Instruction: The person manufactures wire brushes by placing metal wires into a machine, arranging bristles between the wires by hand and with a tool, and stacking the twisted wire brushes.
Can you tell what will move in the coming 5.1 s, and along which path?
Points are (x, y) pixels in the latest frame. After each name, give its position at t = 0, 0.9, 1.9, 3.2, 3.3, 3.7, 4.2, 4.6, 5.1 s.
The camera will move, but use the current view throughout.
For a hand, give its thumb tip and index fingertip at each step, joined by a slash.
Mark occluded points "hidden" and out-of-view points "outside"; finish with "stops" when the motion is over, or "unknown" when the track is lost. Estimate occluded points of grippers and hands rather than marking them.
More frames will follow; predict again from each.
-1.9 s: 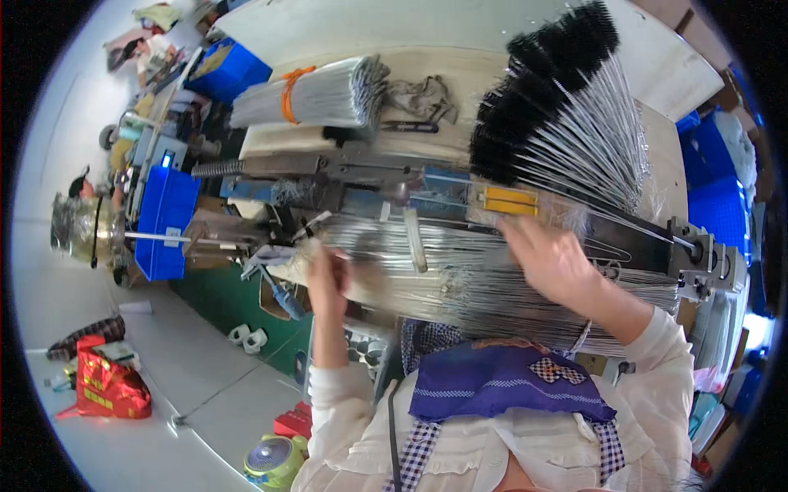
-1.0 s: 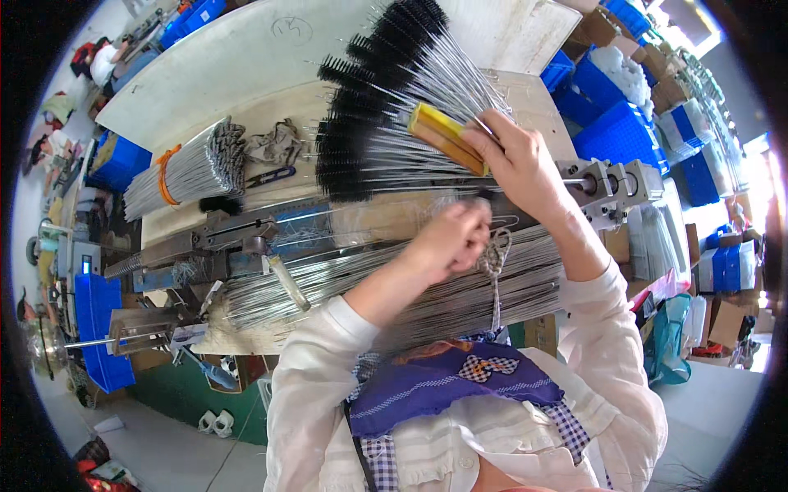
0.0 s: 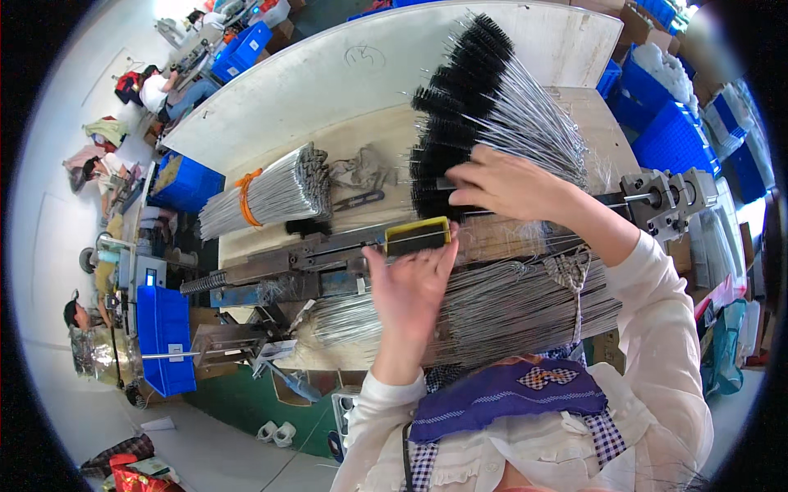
yellow bristle tray: (417, 235) (412, 236) (429, 246) (466, 240) stops
white-handled clamp lever: (384, 304) (384, 304) (384, 304) (384, 304) (384, 304) (384, 304) (371, 298) (363, 295) (384, 292)
U-shaped wire brush stem: (499, 216) (499, 216) (499, 216) (499, 216) (499, 216) (499, 216) (499, 216) (537, 208) (541, 75)
U-shaped wire brush stem: hidden hidden hidden hidden (617, 256) (576, 256) (508, 256) (446, 255) (437, 230)
bunch of black bristles: (417, 241) (411, 241) (427, 238) (457, 226) (457, 226) (457, 226) (457, 226) (450, 221) (493, 29)
left hand: (370, 244)/(433, 222) (356, 255)/(423, 238) (409, 257)/(418, 240) (425, 340)/(344, 287) (526, 359)/(496, 274) (434, 337)/(451, 317) (355, 349)/(354, 350) (373, 318)/(367, 312) (407, 307)/(412, 322)
right hand: (469, 204)/(458, 187) (445, 231)/(436, 222) (520, 282)/(510, 261) unknown

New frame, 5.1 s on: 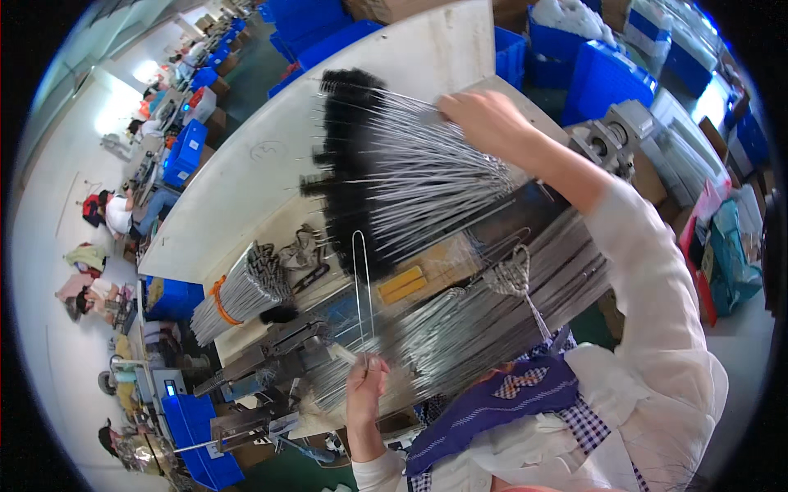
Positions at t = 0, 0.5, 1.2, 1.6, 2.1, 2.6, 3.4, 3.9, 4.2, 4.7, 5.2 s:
yellow bristle tray: (401, 284) (401, 284) hidden hidden (388, 353) (441, 230) (371, 289) (354, 301) (350, 299) stops
flat metal blade: hidden (462, 112) (330, 319) (348, 326) (408, 358) hidden hidden (349, 294) (341, 291) (327, 285) (312, 279)
white-handled clamp lever: (343, 353) (335, 372) (290, 385) (348, 358) stops
U-shaped wire brush stem: (363, 289) (476, 253) (428, 249) (465, 230) stops
bunch of black bristles: hidden hidden hidden hidden hidden (416, 287) (349, 301) (343, 312) (336, 312) stops
left hand: (374, 358)/(384, 368) (489, 267)/(481, 284) (290, 367)/(297, 361) (368, 358)/(359, 357) (292, 394)/(303, 391) (430, 299)/(442, 326) (354, 310)/(376, 308) (309, 327)/(360, 286) (305, 340)/(351, 298) (301, 333)/(353, 298) (300, 340)/(344, 303)
right hand: (456, 116)/(449, 113) (468, 123)/(471, 112) (347, 310)/(346, 306) (363, 310)/(346, 305) (428, 332)/(419, 328) (451, 212)/(460, 208) (378, 279)/(377, 276) (380, 294)/(354, 280) (351, 284)/(345, 282) (358, 294)/(352, 290) (350, 281)/(333, 268)

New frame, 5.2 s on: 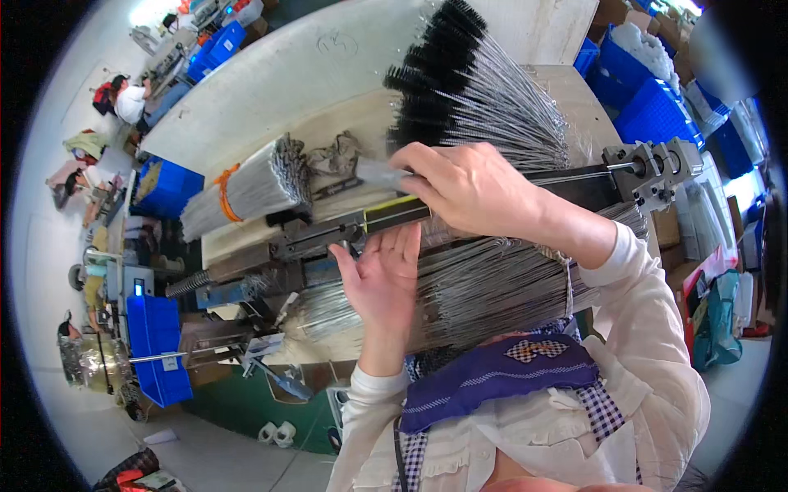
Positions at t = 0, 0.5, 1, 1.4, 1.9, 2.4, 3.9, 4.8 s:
yellow bristle tray: (395, 213) (407, 208) (438, 220) stops
flat metal blade: (379, 173) (457, 210) (519, 244) (559, 268) hidden hidden (539, 109) (448, 236)
blue-handled lever: (291, 385) (285, 372) (279, 359) (274, 348) (283, 382) (291, 384) stops
U-shaped wire brush stem: (542, 181) (542, 181) (542, 181) (542, 181) (542, 181) (542, 181) (523, 65) hidden
U-shaped wire brush stem: hidden hidden hidden hidden (680, 249) (462, 233) (425, 206) (559, 180)
bunch of black bristles: (396, 218) (417, 213) (435, 208) (435, 208) (435, 208) (435, 208) (488, 12) hidden
left hand: (328, 245)/(393, 216) (346, 238)/(385, 219) (419, 236)/(425, 218) (311, 349)/(277, 338) (298, 374)/(267, 385) (444, 325)/(456, 319) (404, 290)/(410, 304) (415, 224)/(416, 214)
right hand: (421, 188)/(410, 167) (417, 253)/(410, 234) (552, 238)/(553, 230) (578, 256)/(577, 239) (757, 208)/(749, 209) (506, 224)/(487, 211) (560, 128)/(557, 119) (474, 218)/(467, 206)

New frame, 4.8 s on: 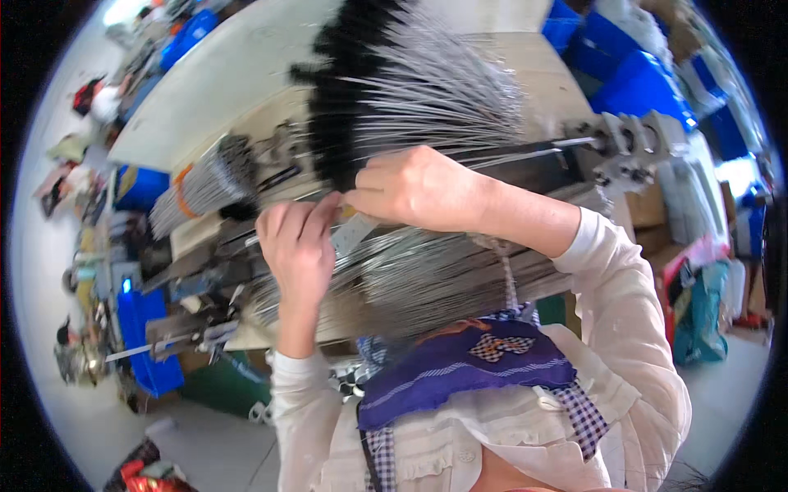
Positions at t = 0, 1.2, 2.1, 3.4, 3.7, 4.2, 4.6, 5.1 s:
yellow bristle tray: (348, 212) (376, 230) (424, 139) (309, 215) (312, 211) stops
flat metal blade: (352, 232) hidden hidden hidden hidden (296, 191) (297, 188) (297, 184)
U-shaped wire brush stem: (462, 166) (442, 172) stops
bunch of black bristles: hidden hidden (316, 205) (295, 223) (301, 222) (301, 218) (299, 222) (304, 217)
left hand: (323, 221)/(323, 211) (238, 305)/(252, 303) (326, 212)/(345, 225) (261, 244)/(313, 213) (256, 239)/(319, 209) (258, 246)/(313, 208) (260, 244)/(313, 216) (258, 243)/(313, 206)
right hand: (381, 211)/(371, 200) (406, 223)/(399, 217) (422, 138)/(425, 132) (324, 205)/(315, 199) (340, 201)/(327, 195) (321, 183)/(316, 173) (327, 204)/(324, 198) (330, 201)/(327, 184)

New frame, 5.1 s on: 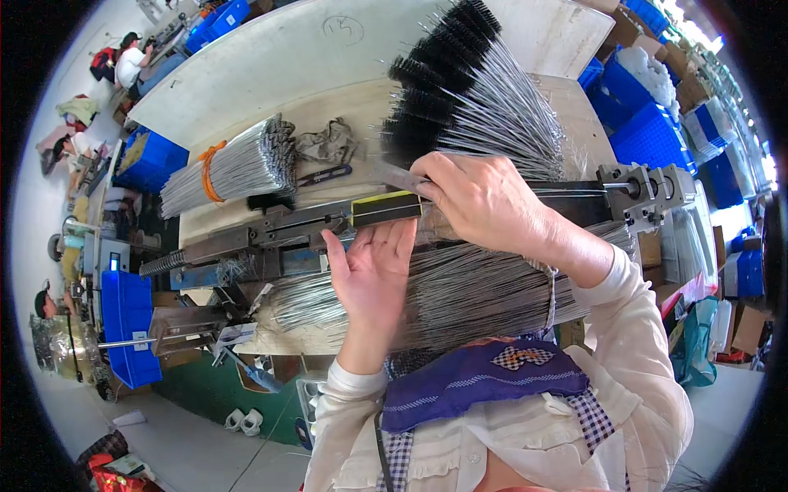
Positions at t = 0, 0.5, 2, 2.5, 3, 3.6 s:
yellow bristle tray: (385, 208) (393, 200) (410, 219) (410, 219) (410, 219) hidden
flat metal blade: (396, 176) hidden (719, 336) (558, 349) (322, 315) (509, 226)
blue-handled lever: (256, 375) hidden (234, 368) (260, 400) hidden hidden
U-shaped wire brush stem: (536, 192) (536, 192) (536, 192) (536, 192) (536, 192) (512, 192)
U-shaped wire brush stem: hidden hidden (597, 316) (504, 304) (154, 397) (388, 229)
bunch of black bristles: (387, 213) hidden (426, 202) stops
left hand: (320, 232)/(385, 204) (333, 221)/(380, 208) (260, 362)/(222, 364) (452, 351)/(467, 329) (227, 405)/(258, 401) (357, 303)/(355, 303)
right hand: (430, 201)/(431, 183) (417, 251)/(401, 213) (687, 326)/(696, 298) (523, 290)/(508, 264) (365, 290)/(333, 259) (525, 218)/(519, 203)

